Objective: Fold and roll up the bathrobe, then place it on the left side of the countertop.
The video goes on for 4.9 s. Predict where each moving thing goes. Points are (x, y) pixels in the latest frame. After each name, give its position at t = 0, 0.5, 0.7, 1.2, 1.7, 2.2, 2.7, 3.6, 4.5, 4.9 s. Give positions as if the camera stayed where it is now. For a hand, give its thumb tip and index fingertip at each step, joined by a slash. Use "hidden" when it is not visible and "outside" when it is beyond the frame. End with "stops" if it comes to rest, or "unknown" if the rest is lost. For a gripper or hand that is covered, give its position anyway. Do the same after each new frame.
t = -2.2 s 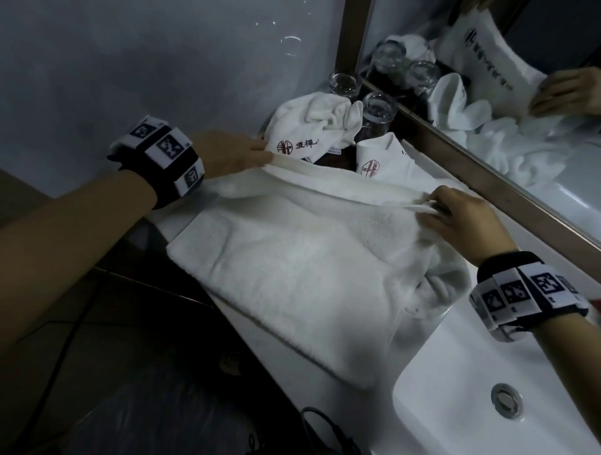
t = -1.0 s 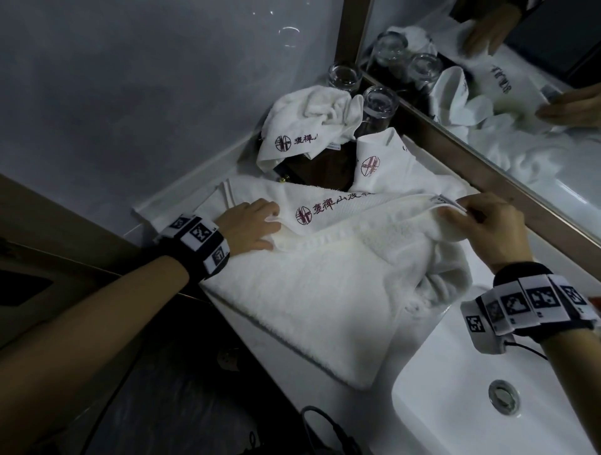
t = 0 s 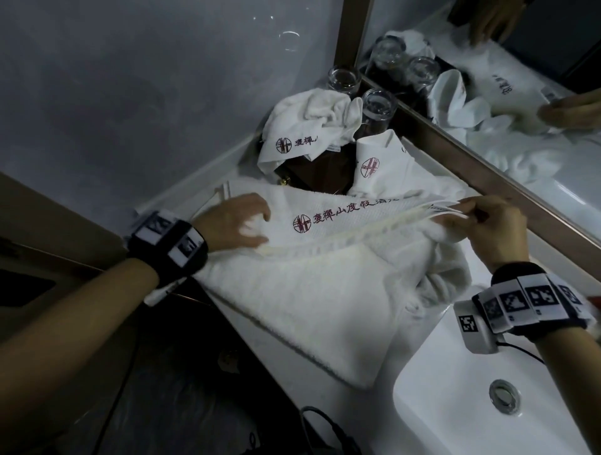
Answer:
white towel with red lettering (bathrobe): (305, 263) (312, 265) (311, 262) (306, 251) (304, 254) (303, 252) (297, 267) (284, 290) stops
left hand: (263, 242)/(262, 223) (231, 259)/(243, 259) (227, 246)/(234, 246) (228, 151)/(208, 151) (231, 162)/(227, 152) (229, 155)/(215, 154) (168, 185)/(181, 184) (156, 282)/(172, 265) (161, 275)/(179, 255) (159, 286)/(173, 265)
right hand: (443, 217)/(451, 213) (450, 216)/(453, 216) (452, 219)/(455, 219) (455, 207)/(467, 210) (458, 213)/(470, 214) (457, 210)/(474, 203) (421, 269)/(439, 272) (370, 391)/(365, 384) (389, 373)/(389, 365) (379, 382)/(383, 375)

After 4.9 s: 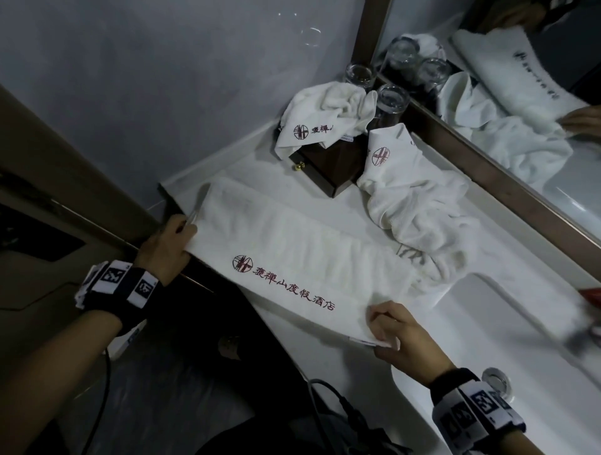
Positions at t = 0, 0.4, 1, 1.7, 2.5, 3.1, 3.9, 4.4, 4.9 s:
white towel with red lettering (bathrobe): (299, 261) (300, 263) (306, 265) (289, 241) (279, 255) (283, 266) (280, 263) (283, 265) (281, 252)
left hand: (179, 253)/(192, 236) (184, 255)/(198, 234) (250, 205)/(279, 191) (236, 222)/(241, 198) (290, 360)/(291, 316) (299, 362)/(297, 329) (292, 360)/(293, 367) (278, 348)/(287, 329) (262, 303)/(268, 284)
right hand: (380, 351)/(384, 342) (361, 336)/(368, 339) (361, 281)/(375, 257) (313, 334)/(298, 322) (312, 375)/(302, 314) (358, 342)/(333, 324) (340, 309)/(339, 292) (342, 329)/(328, 307) (319, 272)/(332, 272)

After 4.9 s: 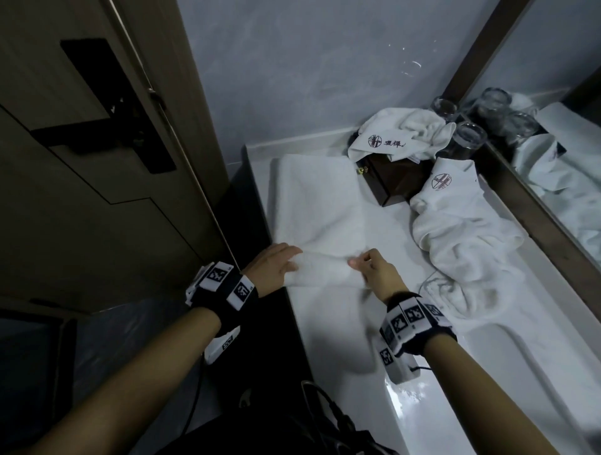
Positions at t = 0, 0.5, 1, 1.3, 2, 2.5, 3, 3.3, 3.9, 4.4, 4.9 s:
white towel with red lettering (bathrobe): (321, 230) (318, 225) (317, 235) (321, 251) (320, 232) (317, 256) (320, 240) (320, 231) (314, 208) (309, 216) (285, 190)
left hand: (290, 266)/(300, 253) (295, 272)/(306, 270) (299, 279)/(309, 247) (298, 287)/(301, 264) (296, 243)/(301, 243) (294, 272)/(299, 242) (292, 260)/(297, 235) (288, 248)/(299, 202) (303, 221)/(309, 230) (297, 227)/(316, 217) (258, 171)/(271, 177)
right hand: (349, 259)/(360, 265) (354, 255)/(355, 245) (346, 288)/(347, 253) (349, 281)/(359, 271) (332, 271)/(345, 244) (345, 266)/(353, 251) (355, 216)/(362, 224) (319, 262)/(335, 213) (301, 225)/(329, 229) (314, 199)/(323, 216) (309, 159)/(318, 180)

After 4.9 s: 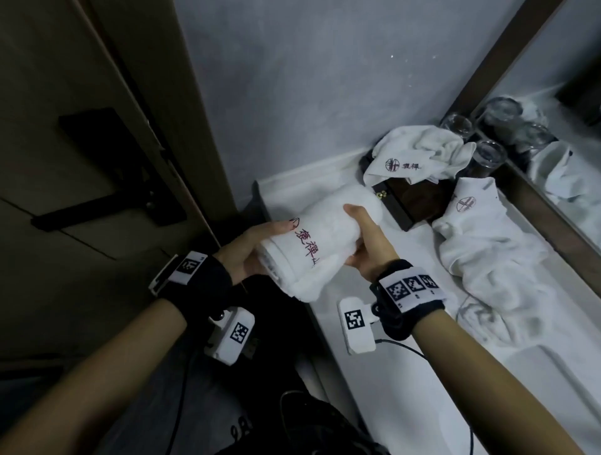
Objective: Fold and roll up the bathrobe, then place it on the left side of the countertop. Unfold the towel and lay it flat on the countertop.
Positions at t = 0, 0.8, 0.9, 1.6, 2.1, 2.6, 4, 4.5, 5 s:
white towel with red lettering (bathrobe): (319, 241) (328, 176) (328, 174) (332, 178) (333, 172) (333, 174) (336, 180) stops
white towel with red logo: (493, 265) (493, 265) (493, 265) (493, 265) (493, 265) (493, 265) (493, 265) (485, 260) (418, 294)
left hand: (295, 231)/(305, 231) (311, 194)/(299, 181) (310, 197)/(297, 183) (315, 204)/(298, 198) (321, 223)/(318, 230) (313, 227)/(318, 233) (334, 292)/(346, 271) (388, 320)/(398, 299) (400, 298)/(389, 274)
right hand: (342, 207)/(344, 218) (354, 157)/(364, 185) (357, 155)/(359, 184) (342, 198)/(364, 192) (349, 219)/(341, 201) (349, 207)/(344, 190) (396, 279)/(396, 256) (505, 308)/(506, 294) (414, 336)/(386, 324)

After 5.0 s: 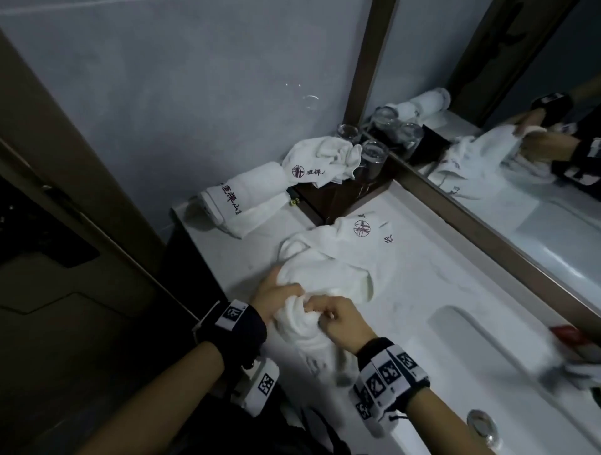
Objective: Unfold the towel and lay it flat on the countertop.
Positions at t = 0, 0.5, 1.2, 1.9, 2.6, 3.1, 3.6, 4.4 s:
white towel with red logo: (331, 281) (316, 291) (305, 272) (286, 266) (286, 258) (293, 273) (305, 278) (287, 270)
left hand: (307, 286)/(301, 269) (284, 280)/(271, 266) (265, 207)/(265, 219) (206, 195)/(198, 180) (278, 320)/(283, 306) (303, 327)/(302, 306) (253, 316)/(248, 313) (295, 318)/(297, 281)
right hand: (326, 319)/(299, 314) (348, 275)/(382, 253) (374, 216)/(365, 220) (346, 200)/(361, 197) (286, 338)/(298, 323) (342, 281)/(303, 297) (385, 303)/(380, 302) (288, 365)/(304, 276)

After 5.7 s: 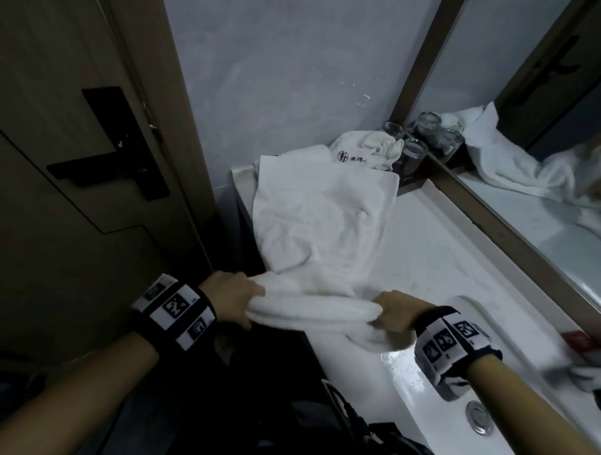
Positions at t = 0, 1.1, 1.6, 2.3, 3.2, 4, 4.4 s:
white towel with red logo: (321, 253) (323, 253) (327, 239) (322, 235) (325, 229) (328, 227) (325, 212)
left hand: (253, 325)/(258, 298) (271, 240)/(259, 236) (265, 192)/(265, 195) (274, 177)/(271, 175) (253, 162)/(241, 166) (269, 152)/(257, 155) (259, 153)/(255, 141)
right hand: (369, 320)/(369, 318) (374, 289)/(400, 254) (396, 231)/(403, 215) (379, 201)/(385, 203) (418, 178)/(419, 182) (421, 183)/(422, 183) (397, 189)/(409, 181)

